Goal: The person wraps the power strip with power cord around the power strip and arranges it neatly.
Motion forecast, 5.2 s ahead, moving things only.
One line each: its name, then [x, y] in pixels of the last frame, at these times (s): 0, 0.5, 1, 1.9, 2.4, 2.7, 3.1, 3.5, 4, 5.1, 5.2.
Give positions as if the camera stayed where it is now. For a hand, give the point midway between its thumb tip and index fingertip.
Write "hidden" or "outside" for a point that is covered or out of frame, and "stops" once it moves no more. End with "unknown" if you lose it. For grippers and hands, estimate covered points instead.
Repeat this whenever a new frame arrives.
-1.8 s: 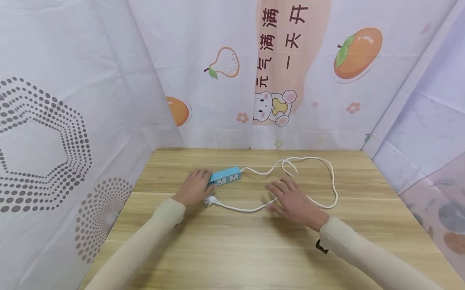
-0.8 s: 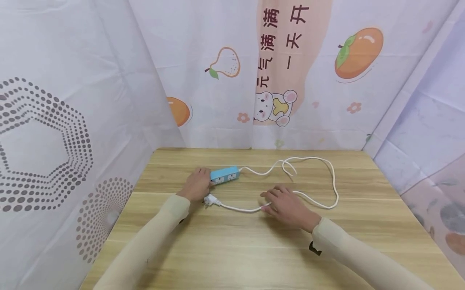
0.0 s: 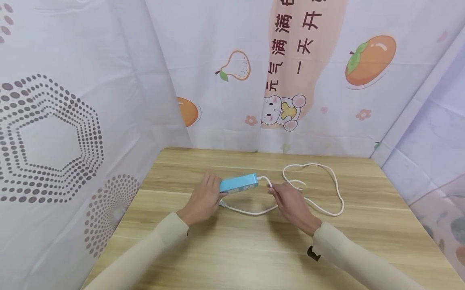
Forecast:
blue power strip with white cord: [237, 184] [241, 192] [240, 194] [241, 216] [243, 229] [245, 230] [245, 219] [244, 209] [241, 197] [239, 204] [239, 207]
left hand: [222, 189] [230, 197] [227, 198] [231, 220] [234, 233] [239, 232] [235, 223] [235, 216] [230, 204] [230, 209] [230, 214]
right hand: [267, 190] [261, 202] [259, 208] [263, 215] [260, 219] [262, 218] [256, 211] [255, 203] [255, 203] [259, 212] [260, 213]

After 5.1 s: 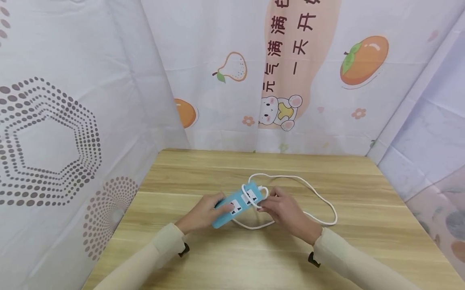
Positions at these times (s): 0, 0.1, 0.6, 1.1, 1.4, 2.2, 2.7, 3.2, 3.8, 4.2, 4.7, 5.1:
blue power strip with white cord: [238, 204] [238, 206] [241, 223] [239, 237] [243, 227] [243, 206] [239, 195] [240, 193] [241, 199] [240, 201] [240, 206] [242, 216]
left hand: [229, 209] [229, 214] [233, 232] [230, 240] [235, 232] [235, 214] [232, 205] [233, 200] [237, 201] [236, 204] [235, 209] [238, 222]
right hand: [258, 212] [259, 213] [257, 216] [253, 213] [258, 211] [257, 202] [259, 205] [259, 206] [259, 209] [257, 210] [256, 218] [265, 219]

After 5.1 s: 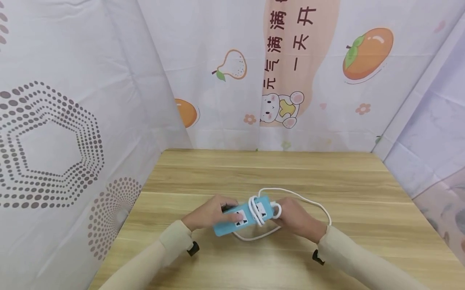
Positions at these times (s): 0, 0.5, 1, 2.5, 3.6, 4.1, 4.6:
blue power strip with white cord: [244, 215] [251, 239] [251, 232] [242, 200] [247, 201] [248, 204] [244, 211]
left hand: [239, 221] [243, 242] [244, 237] [234, 210] [244, 205] [242, 211] [236, 216]
right hand: [267, 217] [255, 224] [259, 217] [260, 209] [261, 216] [261, 217] [260, 226]

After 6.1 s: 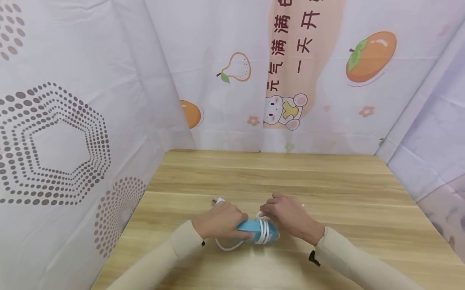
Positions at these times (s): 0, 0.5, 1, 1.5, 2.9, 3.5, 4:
blue power strip with white cord: [254, 230] [254, 218] [250, 200] [249, 196] [253, 206] [252, 211] [251, 222]
left hand: [244, 234] [246, 224] [241, 209] [241, 205] [246, 211] [244, 216] [243, 227]
right hand: [261, 217] [262, 211] [261, 204] [262, 207] [262, 218] [263, 215] [263, 221]

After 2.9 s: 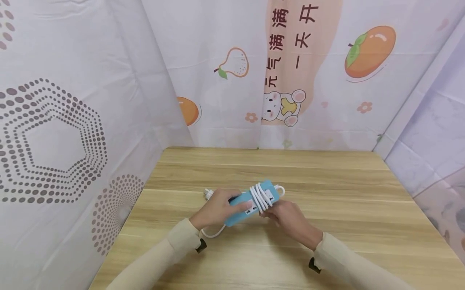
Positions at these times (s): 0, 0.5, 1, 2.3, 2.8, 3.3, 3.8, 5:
blue power strip with white cord: [251, 202] [250, 208] [248, 219] [252, 215] [250, 211] [248, 205] [249, 205] [250, 189]
left hand: [244, 208] [242, 213] [241, 224] [242, 221] [241, 216] [238, 208] [238, 207] [244, 196]
right hand: [260, 215] [261, 212] [261, 217] [264, 206] [263, 205] [261, 203] [260, 202] [259, 210]

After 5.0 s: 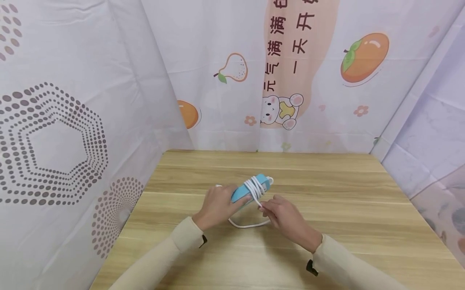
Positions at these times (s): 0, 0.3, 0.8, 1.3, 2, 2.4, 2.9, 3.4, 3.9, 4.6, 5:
blue power strip with white cord: [249, 191] [252, 192] [252, 202] [255, 220] [254, 229] [253, 220] [247, 203] [246, 192] [246, 190] [254, 199] [257, 212]
left hand: [243, 198] [247, 200] [245, 209] [246, 226] [243, 233] [244, 226] [238, 211] [238, 203] [240, 195] [247, 204] [249, 219]

